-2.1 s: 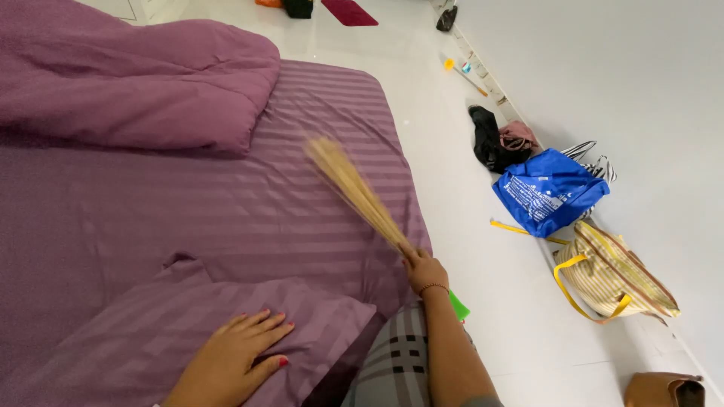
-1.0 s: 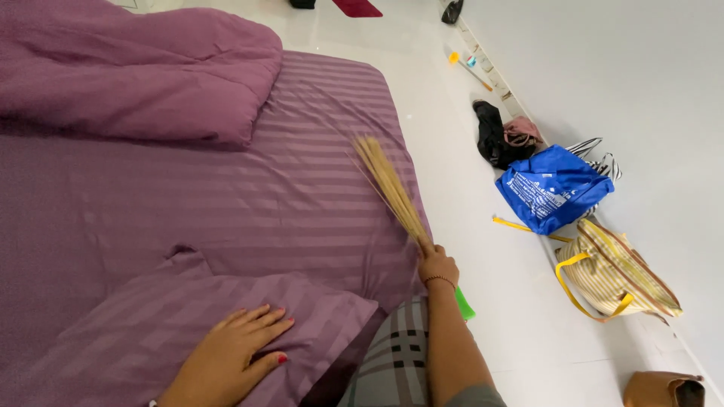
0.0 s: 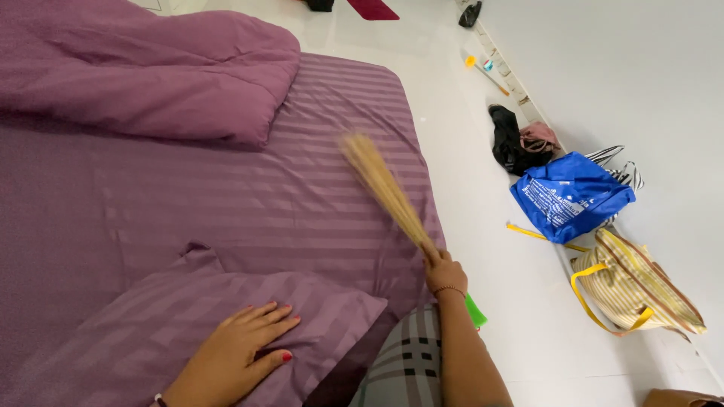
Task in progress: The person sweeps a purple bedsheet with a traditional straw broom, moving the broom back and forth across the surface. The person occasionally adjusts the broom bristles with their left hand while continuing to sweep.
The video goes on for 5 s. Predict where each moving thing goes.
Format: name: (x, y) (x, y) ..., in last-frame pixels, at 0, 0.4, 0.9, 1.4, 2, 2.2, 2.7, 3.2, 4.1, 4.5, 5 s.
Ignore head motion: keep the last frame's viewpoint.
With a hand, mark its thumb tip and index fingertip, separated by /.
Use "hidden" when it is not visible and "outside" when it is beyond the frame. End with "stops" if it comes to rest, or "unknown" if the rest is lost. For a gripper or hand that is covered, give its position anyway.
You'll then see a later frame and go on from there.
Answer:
straw broom with green handle: (399, 207) (400, 207) (389, 211) (408, 209) (403, 206) (396, 209) (410, 205) (406, 203) (383, 204) (392, 199) (367, 209)
right hand: (427, 257)/(422, 241) (428, 257)/(423, 241) (419, 258)/(415, 244) (431, 255)/(429, 240) (431, 256)/(425, 237) (425, 255)/(423, 239) (436, 252)/(432, 237) (430, 252)/(427, 237) (414, 255)/(412, 237) (420, 253)/(418, 235) (407, 260)/(403, 241)

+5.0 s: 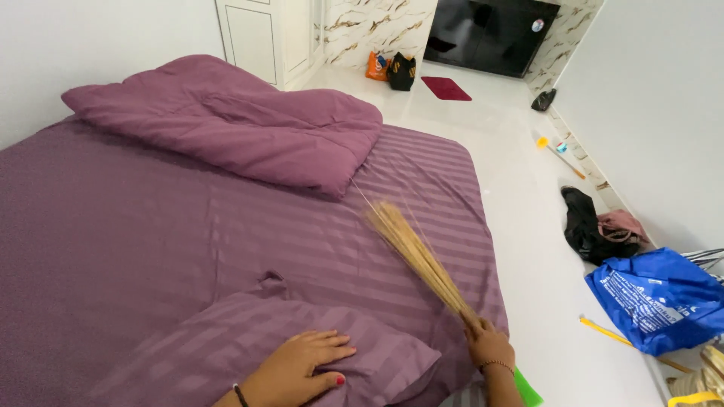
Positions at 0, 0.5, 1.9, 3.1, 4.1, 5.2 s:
straw broom with green handle: (429, 269) (436, 272) (461, 272) (460, 271) (444, 273) (456, 273)
right hand: (464, 328)/(462, 309) (469, 330)/(468, 311) (485, 325)/(484, 308) (483, 325)/(482, 307) (475, 327)/(472, 310) (481, 328)/(478, 311)

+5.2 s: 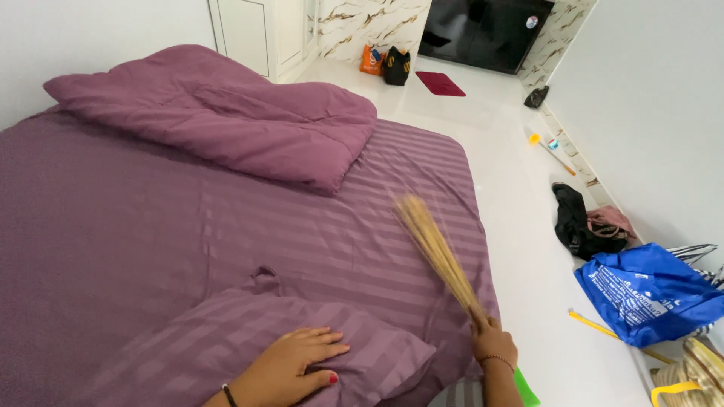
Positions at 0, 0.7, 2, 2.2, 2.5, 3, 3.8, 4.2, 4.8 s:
straw broom with green handle: (449, 268) (466, 271) (452, 270) (452, 271) (453, 271) (475, 270) (470, 273) (452, 275) (446, 274)
left hand: (336, 377)/(349, 348) (336, 378)/(350, 347) (336, 377)/(349, 348) (337, 377)/(349, 348) (337, 377)/(349, 347) (336, 376)/(348, 347) (320, 383)/(335, 350) stops
right hand: (473, 322)/(470, 306) (485, 321)/(485, 307) (475, 329)/(475, 309) (475, 328)/(476, 308) (475, 326)/(486, 303) (493, 320)/(503, 320) (490, 323)/(497, 323) (477, 322)/(485, 319) (475, 322)/(484, 317)

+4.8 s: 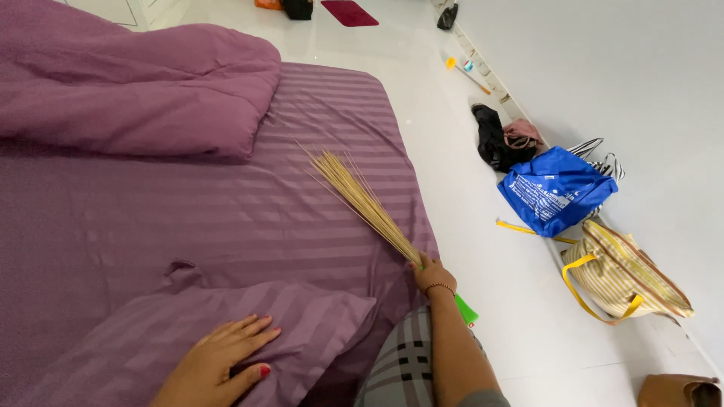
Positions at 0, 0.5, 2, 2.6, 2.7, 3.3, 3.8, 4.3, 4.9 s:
straw broom with green handle: (379, 219) (399, 211) (397, 215) (394, 215) (391, 214) (399, 218) (388, 231) stops
right hand: (413, 259)/(421, 252) (422, 254)/(430, 248) (420, 257)/(430, 247) (418, 257)/(426, 249) (418, 258)/(425, 248) (425, 262)/(432, 255) (423, 271)/(430, 266) stops

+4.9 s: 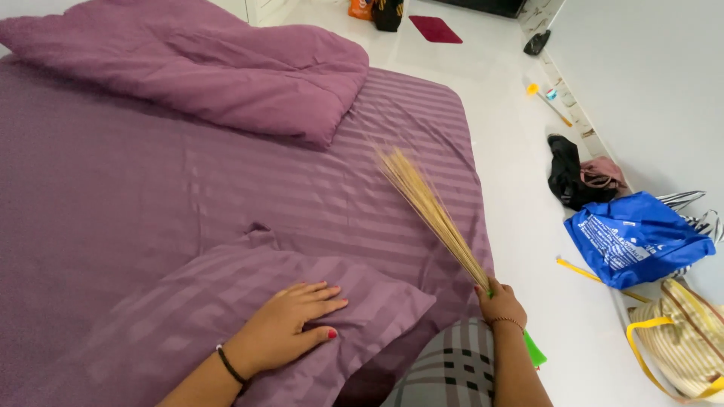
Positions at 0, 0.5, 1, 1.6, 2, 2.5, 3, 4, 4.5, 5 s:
straw broom with green handle: (448, 232) (461, 228) (470, 230) (461, 228) (467, 237) (464, 237) (454, 234) (480, 236) stops
right hand: (478, 283)/(486, 277) (485, 281)/(492, 274) (489, 279)/(501, 272) (487, 282)/(496, 275) (489, 284)/(499, 279) (487, 284)/(497, 279) (483, 285)/(491, 278) (498, 284)/(511, 281) stops

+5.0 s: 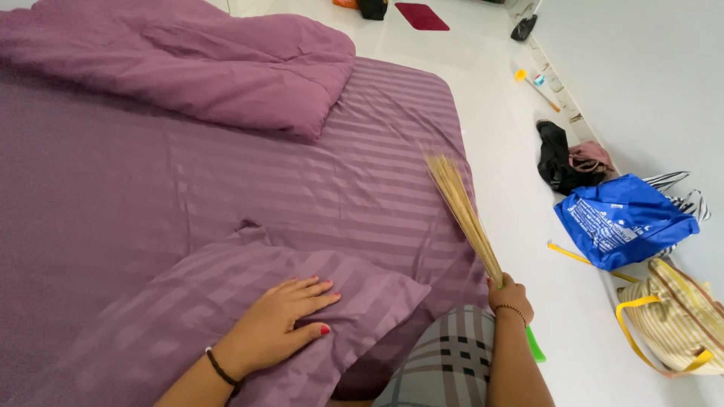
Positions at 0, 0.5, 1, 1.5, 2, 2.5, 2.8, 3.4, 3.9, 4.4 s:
straw broom with green handle: (474, 230) (477, 227) (494, 227) (478, 220) (464, 230) (446, 225) (447, 184) (302, 268) (280, 287) (335, 199)
left hand: (329, 327)/(340, 296) (327, 327)/(339, 296) (327, 328)/(337, 296) (321, 326)/(335, 293) (323, 325)/(336, 294) (320, 327)/(335, 294) (318, 324)/(332, 293) (254, 269)/(246, 232) (290, 298)/(292, 277) (274, 310)/(289, 287)
right hand: (493, 278)/(504, 274) (495, 275)/(506, 271) (503, 276)/(512, 274) (492, 274)/(502, 267) (479, 279)/(491, 277) (474, 278)/(483, 270) (475, 261)/(489, 243) (358, 299)/(356, 263) (341, 318)/(339, 275) (409, 258)/(402, 238)

